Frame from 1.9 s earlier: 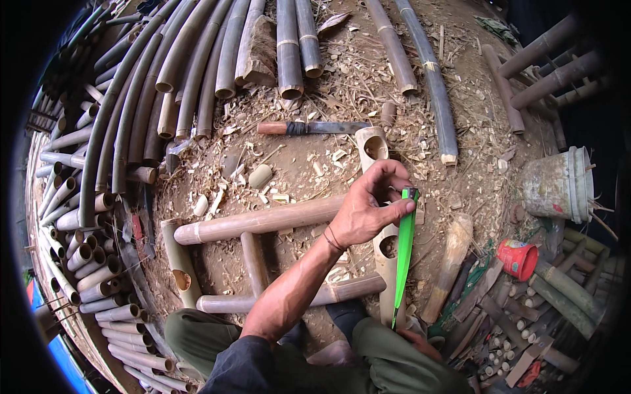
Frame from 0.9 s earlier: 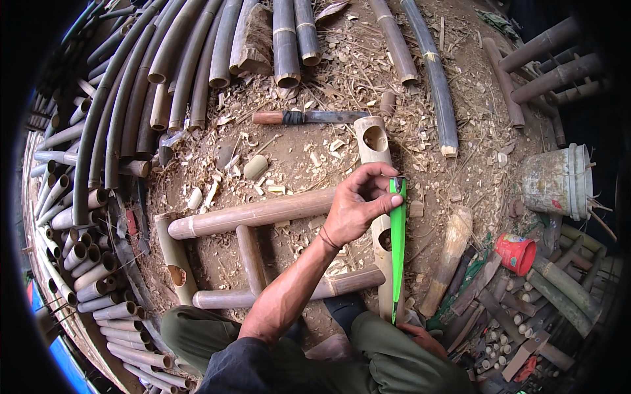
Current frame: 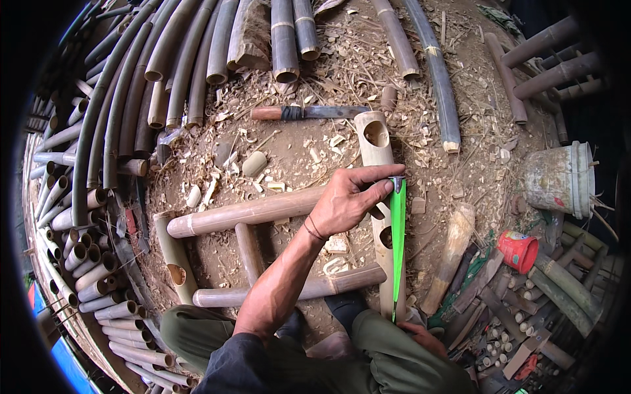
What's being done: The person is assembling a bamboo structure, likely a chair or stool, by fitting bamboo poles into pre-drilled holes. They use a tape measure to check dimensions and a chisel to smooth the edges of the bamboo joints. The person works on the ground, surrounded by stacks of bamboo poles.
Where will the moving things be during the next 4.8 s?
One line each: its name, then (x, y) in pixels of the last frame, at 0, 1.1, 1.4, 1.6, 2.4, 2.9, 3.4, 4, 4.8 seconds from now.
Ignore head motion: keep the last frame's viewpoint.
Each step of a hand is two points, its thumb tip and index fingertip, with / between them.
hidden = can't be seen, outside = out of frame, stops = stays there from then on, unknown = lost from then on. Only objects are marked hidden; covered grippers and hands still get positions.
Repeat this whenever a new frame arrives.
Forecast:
tape measure with green blade: (397, 244) (397, 243) (388, 243) (380, 268) outside outside outside outside outside
left hand: (392, 185)/(400, 169) (390, 194)/(394, 169) (377, 193)/(389, 170) (380, 214)/(399, 186) outside outside outside/(380, 382) outside/(372, 385) outside
right hand: (406, 342)/(394, 326) (408, 341)/(396, 324) (396, 326)/(399, 304) (381, 324)/(386, 282) unknown

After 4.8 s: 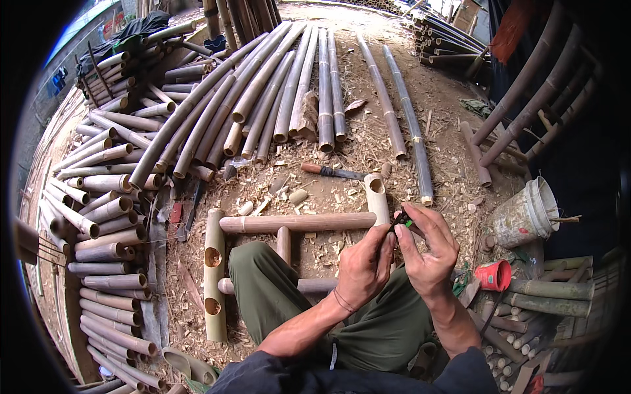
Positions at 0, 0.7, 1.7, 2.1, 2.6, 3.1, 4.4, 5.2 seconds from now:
tape measure with green blade: (401, 221) (450, 118) (391, 244) (392, 244) (392, 245) (388, 242) (388, 238) (387, 244)
left hand: (389, 236)/(392, 228) (452, 127)/(452, 130) (380, 203)/(376, 207) (382, 203)/(378, 208) (382, 198)/(376, 199) (382, 201)/(370, 192) (384, 205)/(370, 202) (383, 204)/(367, 200)
right hand: (398, 230)/(407, 208) (385, 240)/(386, 220) (408, 287)/(395, 285) (422, 277)/(401, 276) (408, 294)/(395, 292) (394, 288)/(395, 291) (397, 281)/(397, 284) (393, 279)/(395, 283)

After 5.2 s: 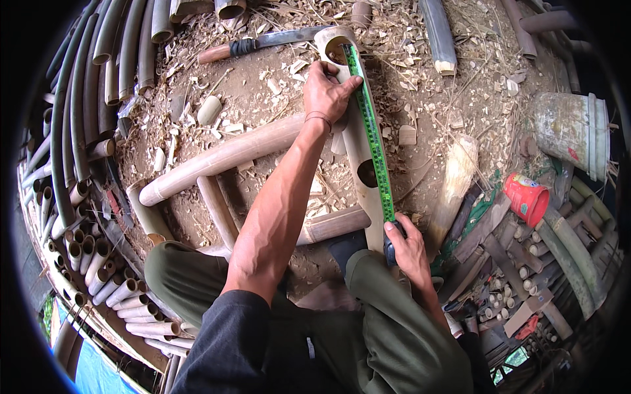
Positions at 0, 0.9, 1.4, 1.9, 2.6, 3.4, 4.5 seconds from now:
tape measure with green blade: (378, 158) (378, 150) (381, 141) (382, 141) (381, 140) (378, 150) (260, 192)
left hand: (363, 80)/(333, 75) (364, 81)/(332, 68) (366, 86)/(344, 65) (367, 86)/(345, 67) (365, 87)/(343, 65) (364, 79)/(340, 61) (172, 216)/(174, 216)
right hand: (388, 224)/(394, 214) (392, 225)/(394, 217) (398, 231)/(396, 224) (398, 232)/(396, 227) (398, 232)/(396, 225) (391, 224)/(396, 215) (438, 168)/(429, 148)

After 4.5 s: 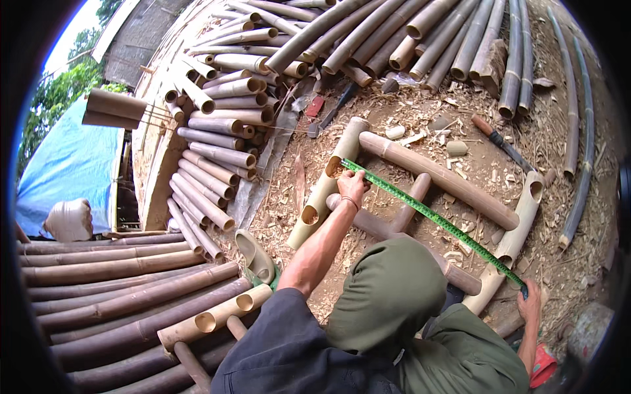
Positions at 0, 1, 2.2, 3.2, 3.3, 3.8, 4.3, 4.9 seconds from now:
tape measure with green blade: (439, 220) (423, 206) (438, 227) (431, 216) (435, 214) (433, 214) (430, 216) (436, 225)
left hand: (362, 170)/(363, 172) (407, 197)/(407, 205) (390, 195)/(388, 207) (400, 197)/(398, 208) (405, 197)/(402, 207) (404, 195)/(401, 207) (399, 195)/(398, 207) (387, 198)/(384, 204)
right hand: (522, 294)/(526, 279) (519, 280)/(523, 267) (505, 284)/(512, 270) (514, 281)/(518, 268) (517, 281)/(521, 269) (516, 281)/(521, 268) (513, 282)/(519, 269) (507, 283)/(512, 268)

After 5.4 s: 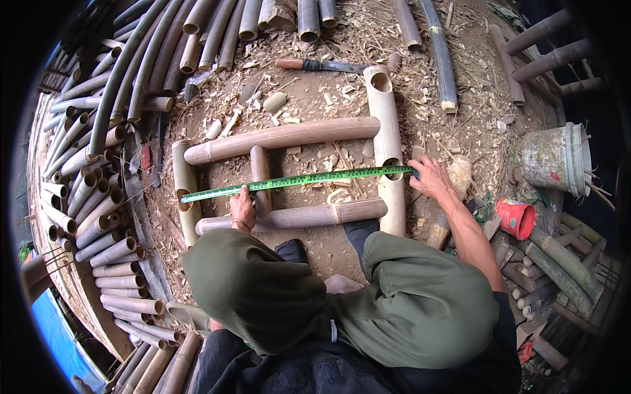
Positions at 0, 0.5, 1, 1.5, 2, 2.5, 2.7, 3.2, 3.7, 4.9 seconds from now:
left hand: (244, 186)/(250, 193) (254, 178)/(262, 190) (260, 174)/(268, 184) (259, 174)/(268, 184) (258, 176)/(266, 187) (249, 182)/(258, 191) (244, 184)/(254, 192) (241, 184)/(251, 192) (245, 182)/(252, 186) (276, 176)/(265, 174)
right hand: (415, 179)/(411, 163) (422, 175)/(417, 161) (427, 172)/(423, 158) (427, 171)/(422, 158) (424, 174)/(420, 160) (417, 179)/(414, 163) (415, 182)/(411, 166) (414, 183)/(409, 166) (419, 181)/(415, 166) (397, 176)/(404, 180)

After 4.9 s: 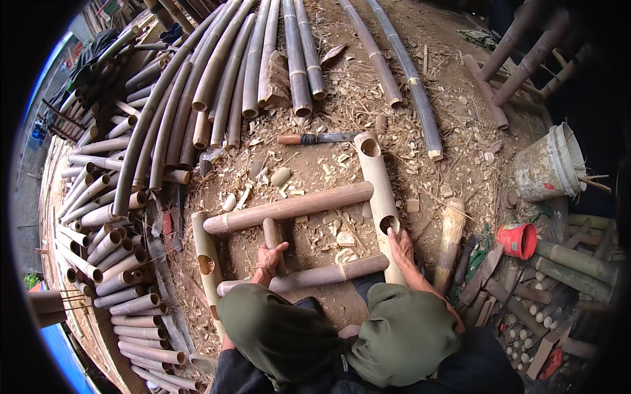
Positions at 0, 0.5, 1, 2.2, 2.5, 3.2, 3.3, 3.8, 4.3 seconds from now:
bamboo frame with two drilled posts and crossbars: (291, 207) (235, 97) (239, 148) outside (259, 13) (188, 122) (188, 80) (304, 96) (321, 131)
left hand: (286, 243)/(275, 242) (200, 195)/(188, 188) (214, 215)/(204, 206) (186, 123)/(190, 117) (240, 123)/(248, 123) unknown
right hand: (392, 229)/(401, 231) (451, 129)/(411, 120) unknown

